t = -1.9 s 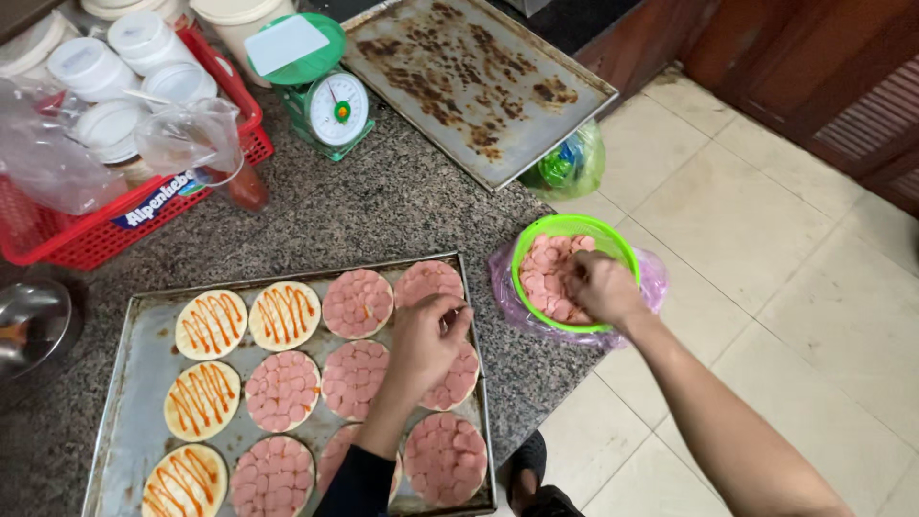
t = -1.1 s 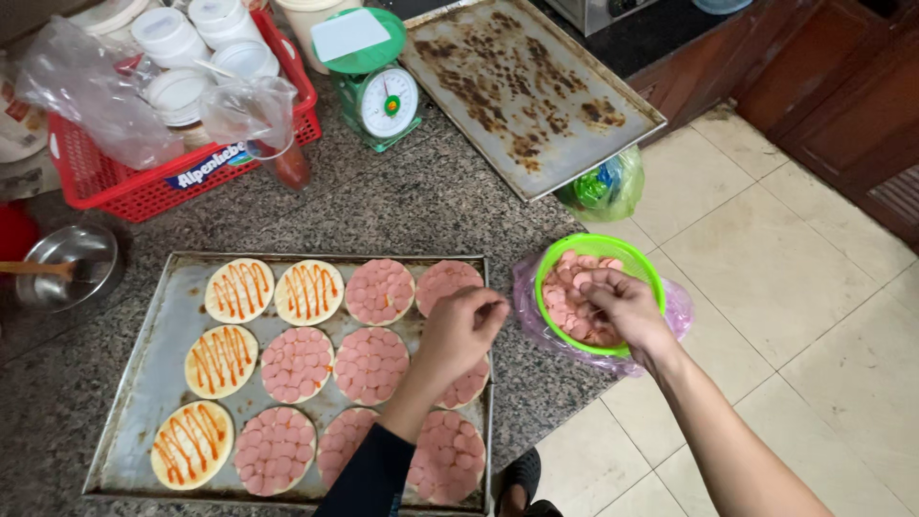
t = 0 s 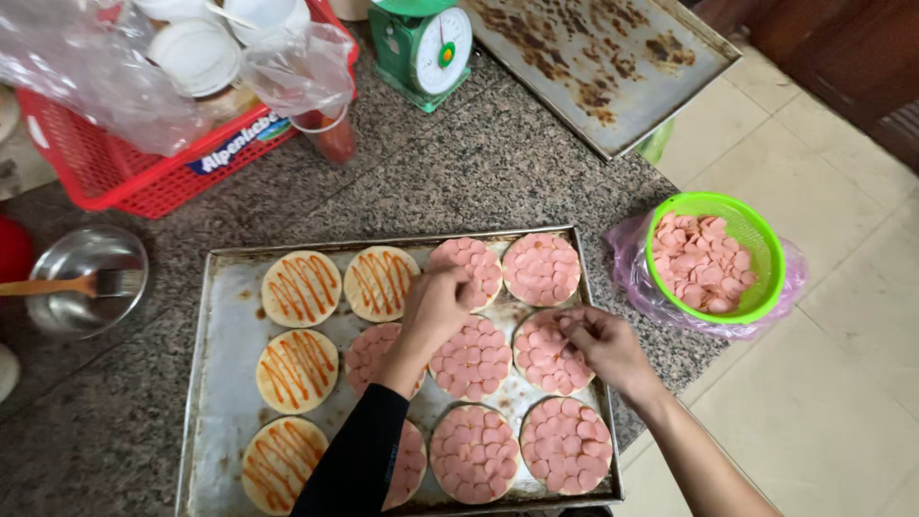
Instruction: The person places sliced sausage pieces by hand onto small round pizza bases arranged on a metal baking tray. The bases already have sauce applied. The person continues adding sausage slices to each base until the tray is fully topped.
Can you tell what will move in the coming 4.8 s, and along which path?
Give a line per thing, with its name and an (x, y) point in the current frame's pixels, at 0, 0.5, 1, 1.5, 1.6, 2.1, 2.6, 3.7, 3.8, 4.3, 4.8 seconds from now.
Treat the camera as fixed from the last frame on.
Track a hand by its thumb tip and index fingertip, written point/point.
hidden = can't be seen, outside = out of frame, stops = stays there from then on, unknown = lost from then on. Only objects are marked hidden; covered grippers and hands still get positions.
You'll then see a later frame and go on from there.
handful of sausage slices: hidden hidden hidden hidden hidden hidden (727, 239) (681, 275) (640, 296) (459, 339) (441, 331)
left hand: (471, 285)/(469, 283) (473, 281)/(465, 284) (473, 257)/(460, 275) (609, 294)/(596, 295) (632, 300)/(618, 298) (629, 323)/(614, 319) (660, 327)/(647, 321) (572, 333)/(562, 321) (560, 332)/(549, 317) (446, 339)/(433, 311) (411, 320)/(407, 314)
right hand: (565, 325)/(556, 324) (581, 326)/(569, 329) (665, 313)/(654, 313) (755, 288)/(758, 265) (731, 286)/(729, 272) (716, 276)/(709, 270) (724, 250)/(720, 233) (712, 244)/(661, 260) (666, 260)/(618, 280) (462, 316)/(448, 317) (443, 315)/(429, 322)

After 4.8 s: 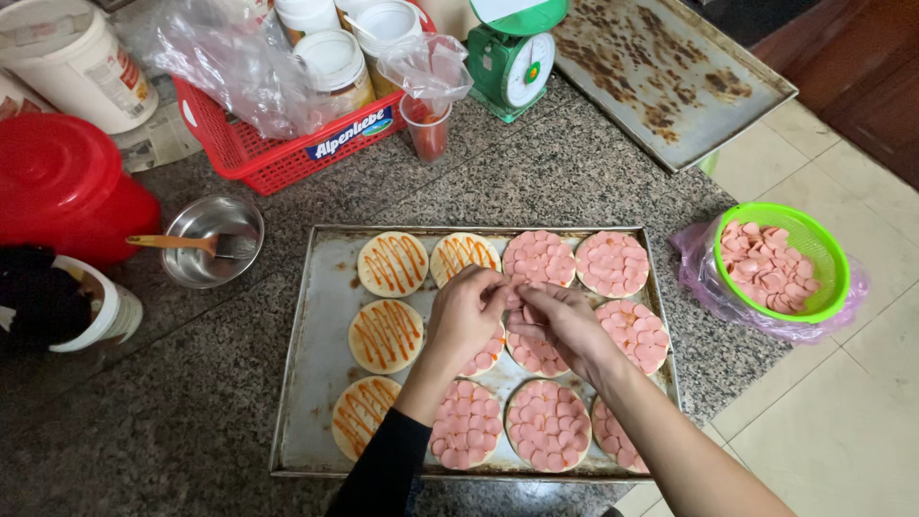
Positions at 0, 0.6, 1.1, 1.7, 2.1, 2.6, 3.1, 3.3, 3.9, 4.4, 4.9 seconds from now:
handful of sausage slices: (526, 306) (516, 288) (524, 259) (502, 260) (523, 254) (528, 256) (506, 257) (497, 262) (522, 265) (524, 267) (508, 265)
pink sausage slice: hidden (502, 278) (495, 257) (487, 233) hidden hidden hidden hidden (463, 231) stops
left hand: (508, 287)/(504, 282) (495, 270)/(492, 262) (461, 229)/(455, 230) (486, 228)/(477, 231) (455, 228)/(454, 228) (469, 232)/(456, 236) (482, 237)/(477, 234) (481, 238)/(475, 232) (441, 238)/(438, 243) (468, 243)/(454, 245) (476, 233)/(470, 234)
right hand: (529, 291)/(515, 297) (514, 268)/(502, 278) (524, 235)/(508, 247) (495, 250)/(490, 257) (531, 238)/(515, 248) (538, 240)/(519, 253) (518, 236)/(500, 243) (502, 240)/(483, 243) (529, 242)/(512, 256) (523, 257)/(517, 265) (515, 249)/(500, 257)

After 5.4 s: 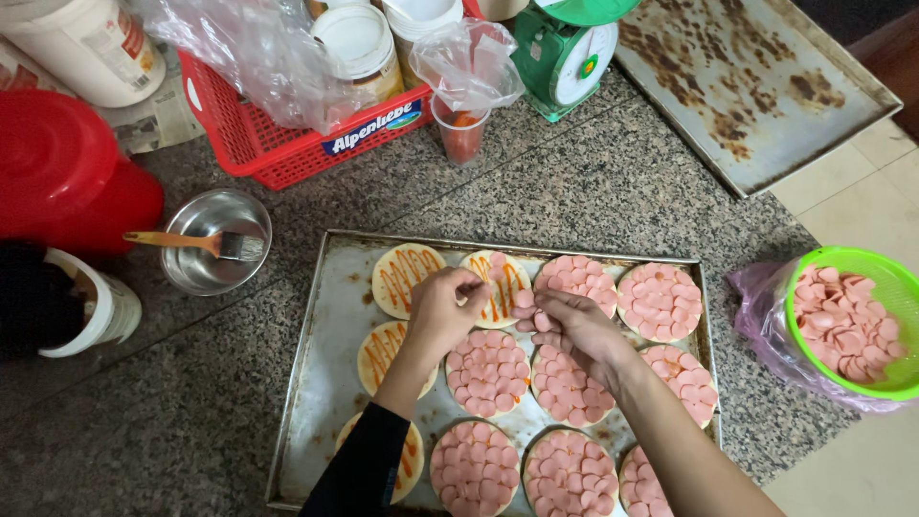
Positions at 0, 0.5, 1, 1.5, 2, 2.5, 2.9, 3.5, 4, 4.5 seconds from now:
handful of sausage slices: (533, 310) (544, 320) (556, 315) (547, 307) (543, 320) (563, 310) (557, 310) (545, 307) (534, 322) (553, 316)
pink sausage slice: hidden (468, 292) hidden hidden hidden (496, 284) stops
pink sausage slice: hidden hidden hidden hidden hidden hidden hidden hidden (519, 318) (451, 315)
left hand: (490, 285)/(479, 286) (483, 281)/(475, 287) (493, 283)/(484, 288) (499, 275)/(488, 281) (501, 300)/(499, 296) (494, 297)/(484, 301) (490, 298)/(482, 301) (518, 297)/(514, 296) (521, 325)/(518, 314) (460, 306)/(454, 315)
right hand: (543, 299)/(528, 298) (547, 312)/(530, 299) (556, 310)/(545, 300) (560, 299)/(540, 294) (548, 309)/(530, 301) (561, 306)/(551, 297) (562, 304)/(552, 302) (552, 306)/(542, 292) (536, 308)/(530, 312) (566, 308)/(552, 302)

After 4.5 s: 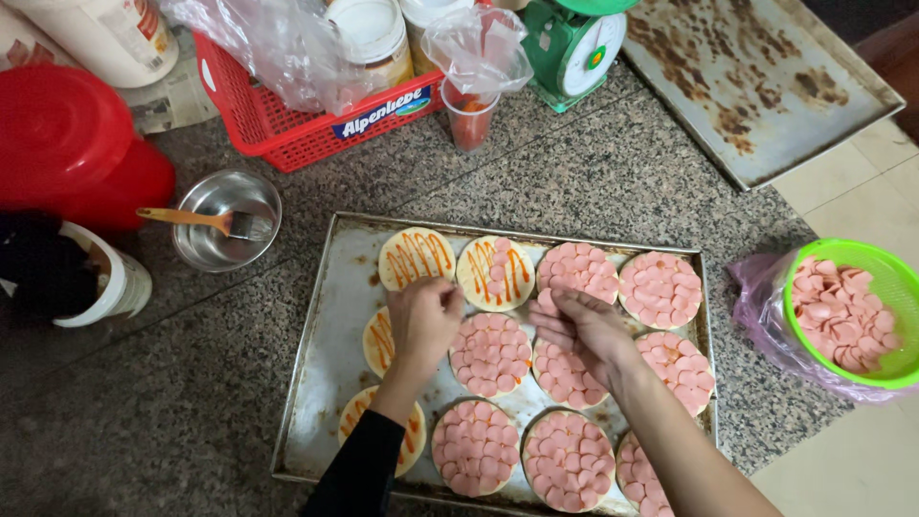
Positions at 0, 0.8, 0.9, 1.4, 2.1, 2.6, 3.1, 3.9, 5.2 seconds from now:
handful of sausage slices: (550, 303) (546, 308) (542, 306) (514, 298) (518, 293) (551, 271) (546, 271) (515, 278) (539, 276)
pink sausage slice: (449, 300) (490, 301) hidden hidden hidden (492, 300) stops
left hand: (459, 290)/(453, 300) (488, 299)/(478, 300) (494, 293)/(481, 297) (503, 290)/(497, 288) (506, 290)/(500, 287) (479, 237)/(474, 242) (478, 234)/(473, 235) (495, 272)/(495, 264) (468, 243)/(457, 245)
right hand: (563, 295)/(550, 290) (560, 297)/(544, 295) (558, 293)/(541, 293) (526, 296)/(513, 291) (531, 281)/(518, 283) (565, 263)/(555, 265) (560, 264)/(551, 265) (529, 262)/(513, 266) (547, 270)/(540, 267)

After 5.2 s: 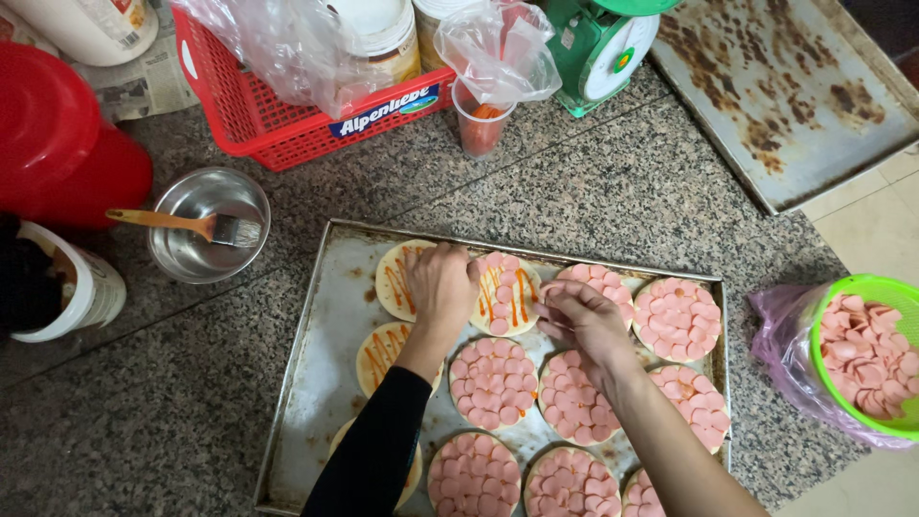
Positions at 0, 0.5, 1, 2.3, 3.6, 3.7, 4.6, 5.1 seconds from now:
handful of sausage slices: (550, 299) (510, 302) (528, 304) hidden hidden hidden hidden hidden
handful of sausage slices: hidden hidden hidden hidden hidden (882, 345) (806, 372) (621, 382)
left hand: (476, 261)/(464, 263) (511, 293)/(506, 286) (472, 278)/(468, 279) (511, 289)/(499, 289) (865, 403)/(839, 388) (868, 405)/(842, 390) (826, 431)/(831, 414) (621, 419)/(627, 398)
right hand: (559, 294)/(551, 290) (521, 302)/(510, 292) (544, 297)/(530, 293) (659, 325)/(638, 316) (856, 371)/(870, 356) (864, 358)/(878, 353) (846, 367)/(796, 345) (643, 377)/(612, 365)

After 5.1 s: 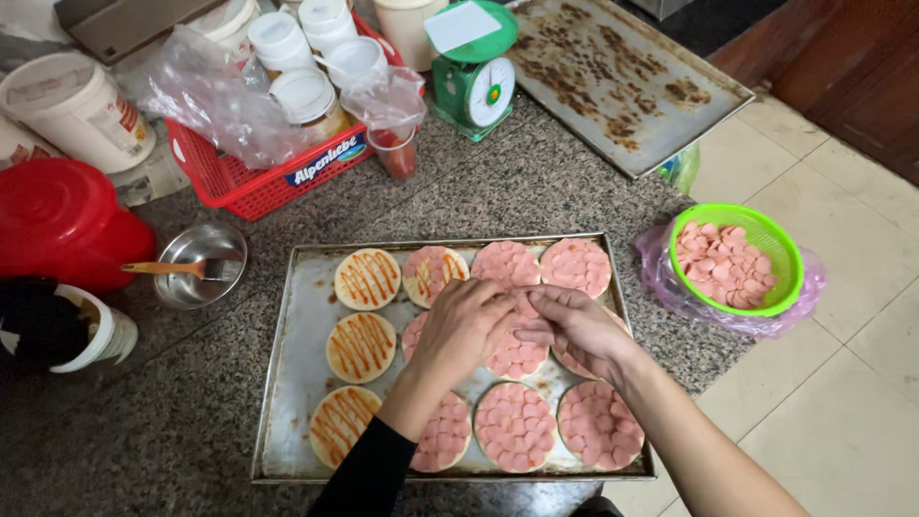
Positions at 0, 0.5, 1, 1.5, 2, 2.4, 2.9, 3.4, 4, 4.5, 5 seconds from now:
handful of sausage slices: (524, 306) (478, 303) (457, 303) (469, 293) (470, 294) (463, 293) (444, 304) (466, 299) (463, 296) (471, 300) (451, 298)
left hand: (511, 318)/(513, 302) (464, 297)/(465, 295) (408, 287)/(408, 288) (411, 271)/(406, 280) (405, 274)/(395, 283) (403, 270)/(393, 280) (424, 286)/(421, 280) (406, 279)/(405, 278) (412, 281)/(404, 289) (430, 283)/(425, 267) (428, 288)/(425, 289)
right hand: (536, 296)/(517, 296) (489, 289)/(474, 285) (455, 298)/(448, 299) (470, 284)/(461, 282) (470, 283)/(466, 287) (468, 282)/(456, 284) (444, 298)/(433, 298) (466, 287)/(459, 292) (467, 291)/(462, 294) (466, 286)/(454, 281) (453, 287)/(445, 290)

